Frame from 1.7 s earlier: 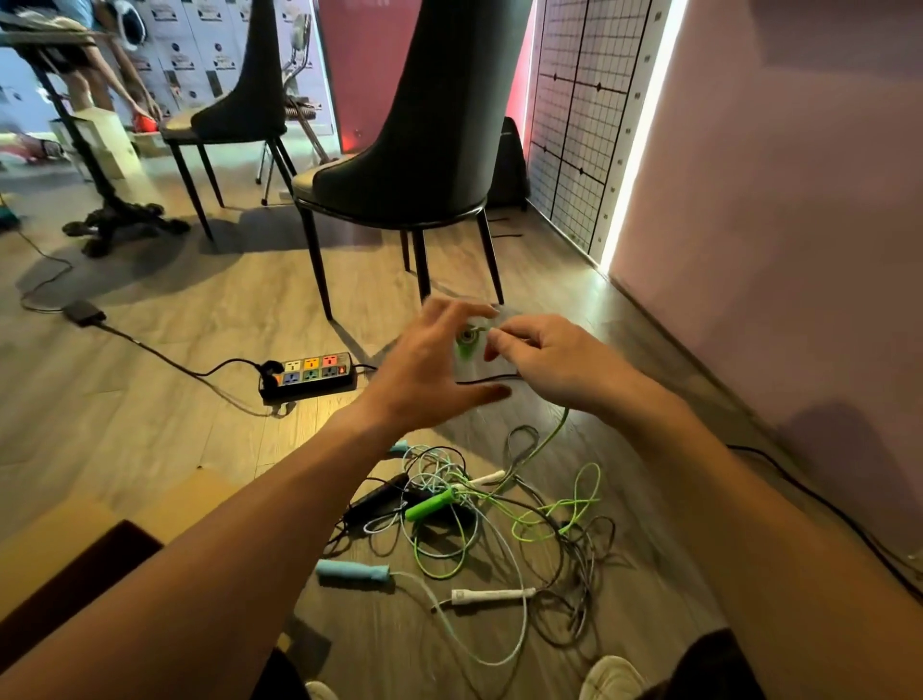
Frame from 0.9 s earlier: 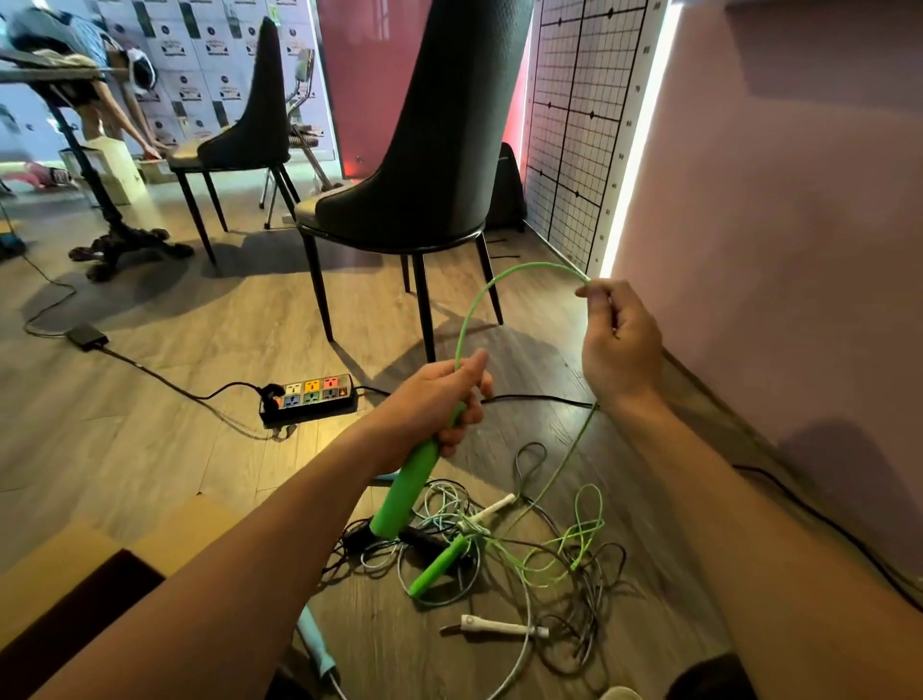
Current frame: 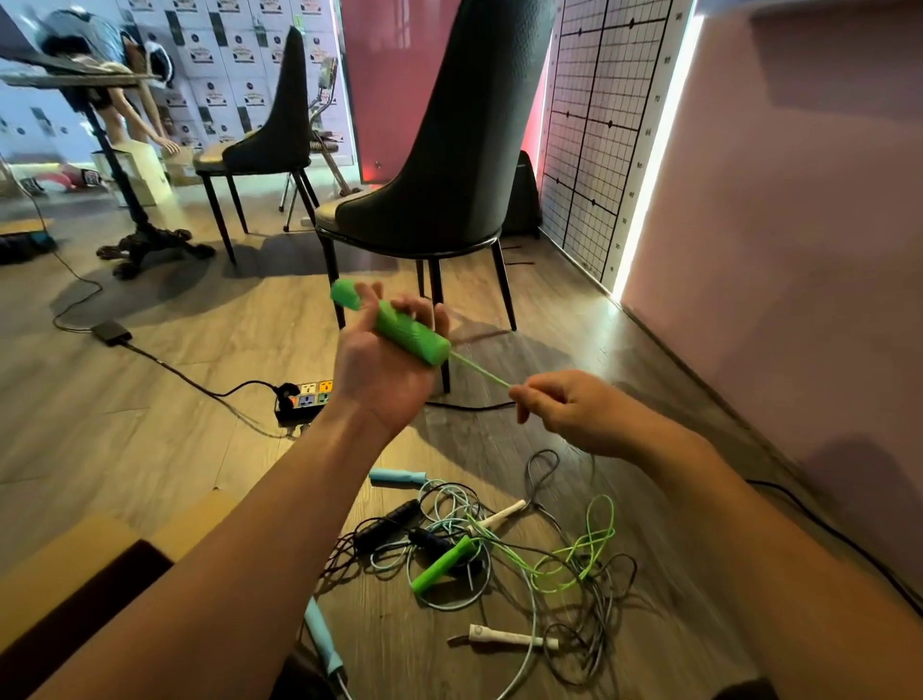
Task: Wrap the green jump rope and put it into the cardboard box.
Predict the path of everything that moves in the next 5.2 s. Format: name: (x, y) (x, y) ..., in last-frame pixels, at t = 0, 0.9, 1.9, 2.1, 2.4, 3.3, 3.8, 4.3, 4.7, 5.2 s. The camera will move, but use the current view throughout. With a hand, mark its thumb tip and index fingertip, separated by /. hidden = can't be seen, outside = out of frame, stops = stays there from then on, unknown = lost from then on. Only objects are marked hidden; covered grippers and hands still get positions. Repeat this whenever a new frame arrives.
green jump rope: (397, 328) (481, 379) (336, 326) (380, 346) (393, 351) (444, 343) (341, 339) (418, 376) (472, 414) (365, 323)
left hand: (374, 280)/(393, 286) (482, 300)/(497, 365) (311, 295)/(328, 295) (388, 317)/(397, 308) (382, 315)/(395, 314) (420, 282)/(450, 305) (296, 320)/(320, 314) (434, 334)/(450, 364) (502, 338)/(498, 413) (329, 294)/(356, 295)
right hand: (511, 389)/(518, 421) (530, 338)/(568, 382) (507, 416)/(515, 445) (506, 391)/(505, 407) (507, 404)/(502, 418) (495, 420)/(516, 478) (499, 403)/(510, 443) (501, 356)/(529, 390) (524, 327)/(546, 376) (540, 340)/(527, 365)

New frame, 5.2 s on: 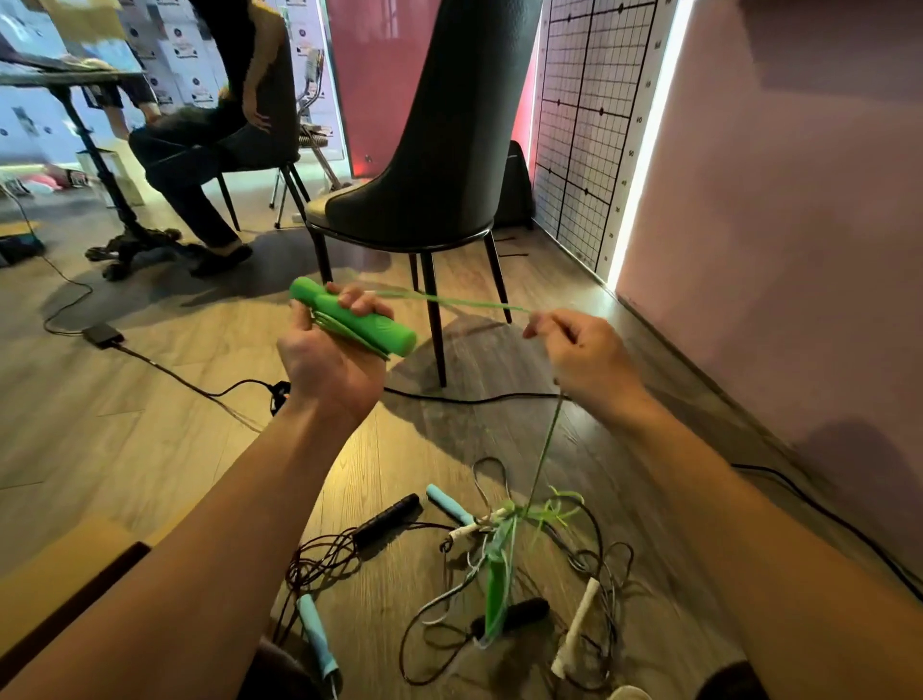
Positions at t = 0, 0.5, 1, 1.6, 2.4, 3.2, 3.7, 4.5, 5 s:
green jump rope: (355, 319) (326, 312) (346, 322) (455, 375) (331, 316) (379, 332) (338, 307) (416, 332) (377, 329)
left hand: (318, 290)/(345, 290) (283, 287)/(315, 270) (325, 281)/(344, 285) (466, 304)/(474, 359) (289, 276)/(321, 251) (344, 280)/(368, 289) (371, 290)/(388, 302) (377, 283)/(413, 289) (406, 318)/(416, 336)
right hand: (532, 332)/(520, 357) (517, 347)/(510, 377) (485, 377)/(481, 403) (506, 345)/(499, 409) (515, 353)/(506, 377) (500, 373)/(477, 385) (489, 394)/(521, 423) (496, 389)/(529, 431) (474, 399)/(496, 425)

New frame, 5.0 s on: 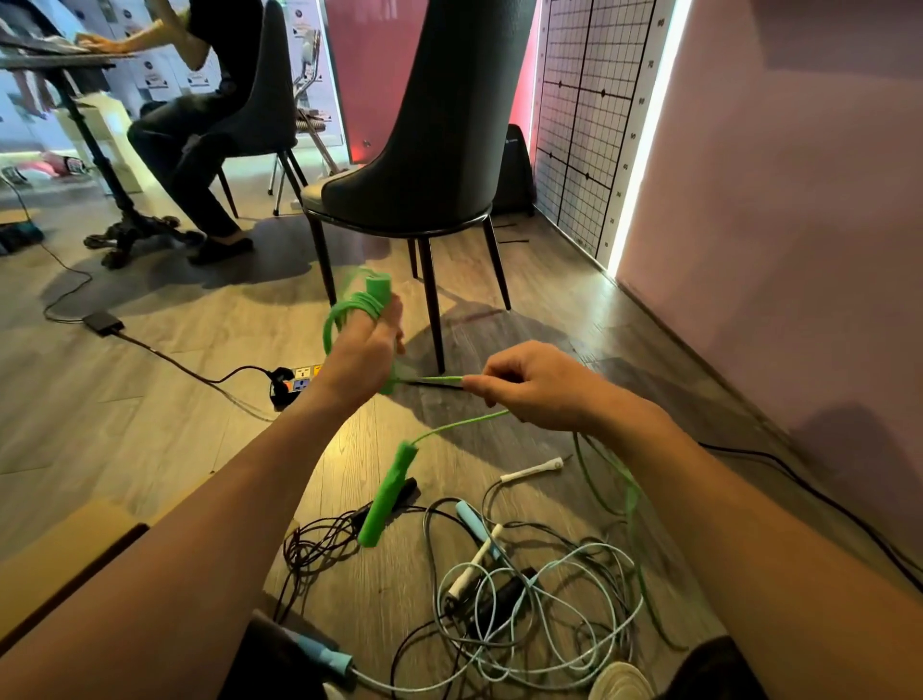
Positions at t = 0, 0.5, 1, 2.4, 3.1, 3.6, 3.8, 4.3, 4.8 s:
green jump rope: (368, 310) (426, 419) (399, 347) (349, 344) (430, 384) (425, 419) (447, 409) (354, 304) (429, 347)
left hand: (397, 300)/(407, 319) (490, 365)/(472, 424) (389, 266)/(411, 318) (303, 291)/(345, 309) (448, 295)/(456, 367) (479, 347)/(464, 420) (483, 343)/(485, 401) (300, 270)/(344, 272) (456, 330)/(464, 369)
right hand: (464, 380)/(486, 406) (472, 353)/(494, 370) (520, 325)/(507, 340) (595, 340)/(598, 400) (452, 387)/(443, 348) (508, 323)/(501, 323) (516, 308)/(514, 315) (471, 380)/(502, 424) (463, 345)/(479, 338)

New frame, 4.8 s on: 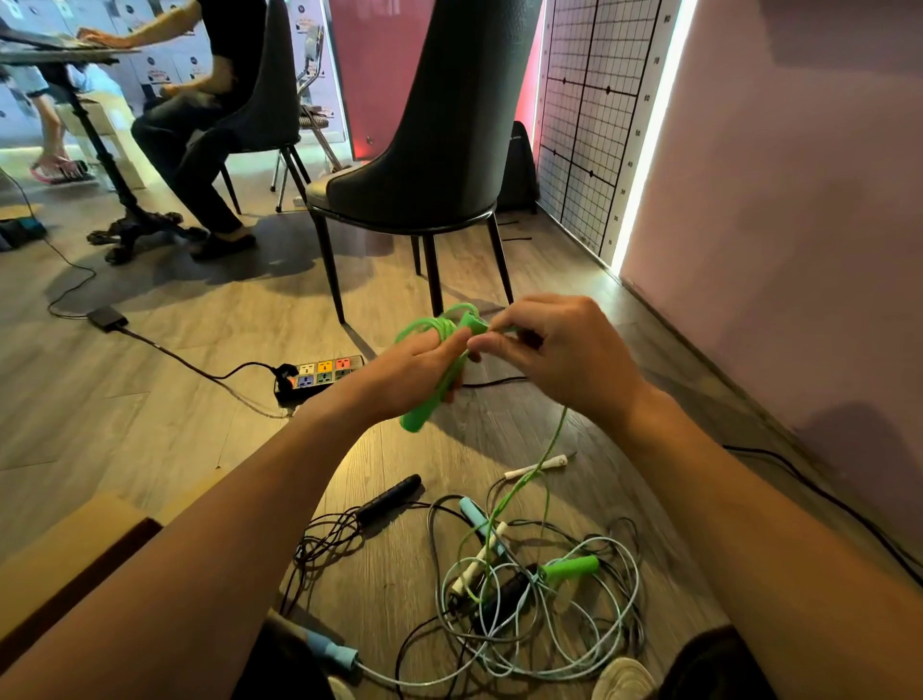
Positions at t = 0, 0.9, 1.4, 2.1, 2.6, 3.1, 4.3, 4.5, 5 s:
green jump rope: (440, 342) (365, 284) (377, 283) (447, 386) (430, 318) (377, 302) (375, 287) (352, 291) (449, 392)
left hand: (466, 326)/(474, 365) (329, 253)/(360, 247) (422, 288)/(413, 277) (466, 332)/(483, 390) (416, 263)/(451, 285) (371, 270)/(399, 275) (323, 253)/(366, 248) (322, 253)/(354, 252) (471, 336)/(486, 394)
right hand: (474, 341)/(489, 333) (488, 374)/(526, 417) (482, 373)/(474, 386) (515, 316)/(550, 332) (516, 335)/(542, 381) (465, 369)/(476, 390) (494, 358)/(517, 395) (476, 380)/(516, 404) (498, 353)/(508, 354)

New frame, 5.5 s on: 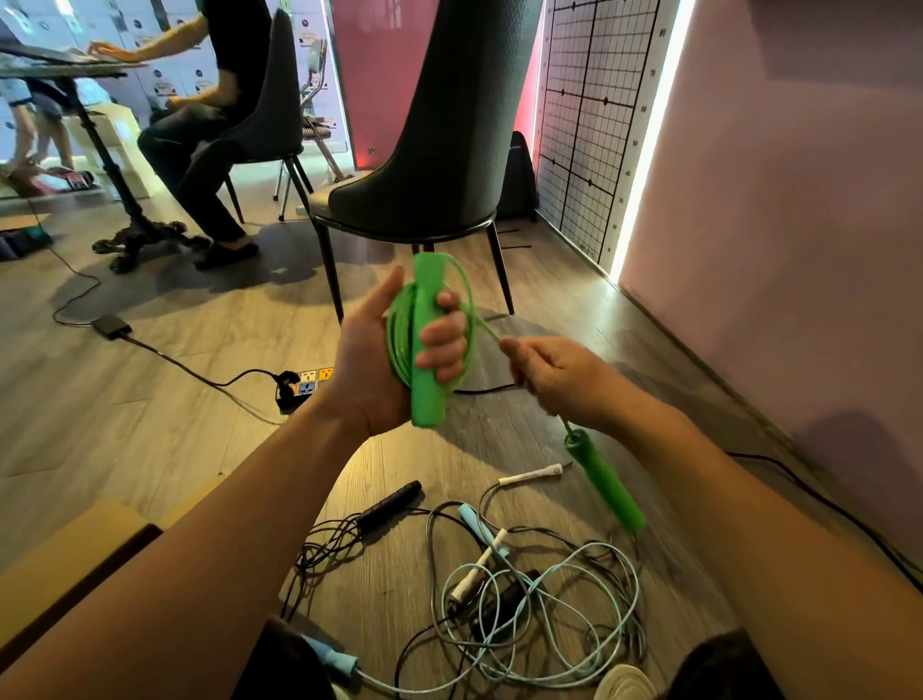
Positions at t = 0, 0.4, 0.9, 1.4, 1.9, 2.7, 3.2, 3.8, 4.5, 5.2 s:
green jump rope: (424, 338) (412, 309) (369, 335) (430, 361) (408, 350) (395, 378) (433, 385) (447, 367) (441, 373) (382, 375)
left hand: (408, 268)/(445, 304) (357, 265)/(402, 270) (345, 264)/(375, 293) (410, 275)/(443, 332) (325, 279)/(396, 305) (392, 313)/(420, 361) (408, 309)/(445, 345) (418, 303)/(456, 339) (462, 346)/(454, 378) (399, 353)/(403, 379)
right hand: (499, 350)/(516, 389) (466, 420)/(464, 427) (518, 400)/(494, 362) (519, 358)/(510, 333) (487, 337)/(457, 357) (529, 381)/(541, 361) (456, 414)/(459, 424) (475, 340)/(458, 344) (496, 304)/(488, 326) (398, 319)/(382, 360)

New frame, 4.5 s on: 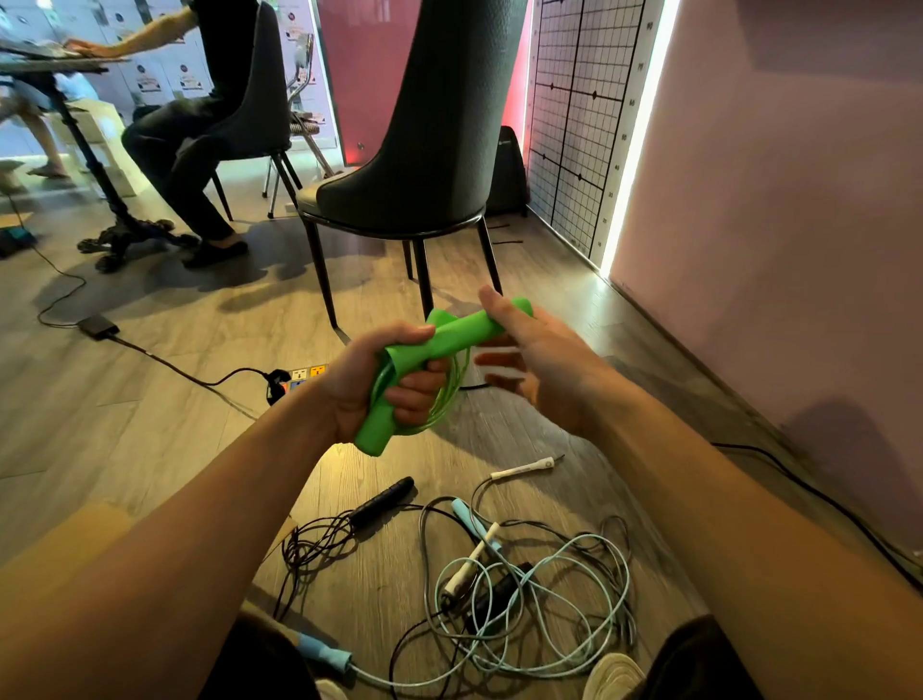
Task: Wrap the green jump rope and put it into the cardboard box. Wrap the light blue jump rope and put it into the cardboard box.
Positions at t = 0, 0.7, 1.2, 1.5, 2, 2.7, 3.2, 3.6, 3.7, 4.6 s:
green jump rope: (425, 368) (366, 370) (187, 445) (76, 531) (113, 654) (127, 669) (101, 669) stops
left hand: (445, 341)/(438, 372) (383, 349)/(388, 375) (208, 437)/(216, 426) (66, 517)/(88, 502) (89, 647)/(91, 626) (107, 666)/(88, 671) (72, 686)/(60, 686) (169, 589)/(165, 584) (224, 570)/(218, 565) (444, 661)/(443, 664)
right hand: (480, 298)/(474, 320) (382, 314)/(368, 357) (195, 398)/(192, 400) (76, 509)/(71, 495) (110, 640)/(107, 624) (114, 663)/(133, 629) (127, 626)/(139, 607) (216, 587)/(215, 577) (268, 563)/(272, 558) (483, 628)/(473, 620)

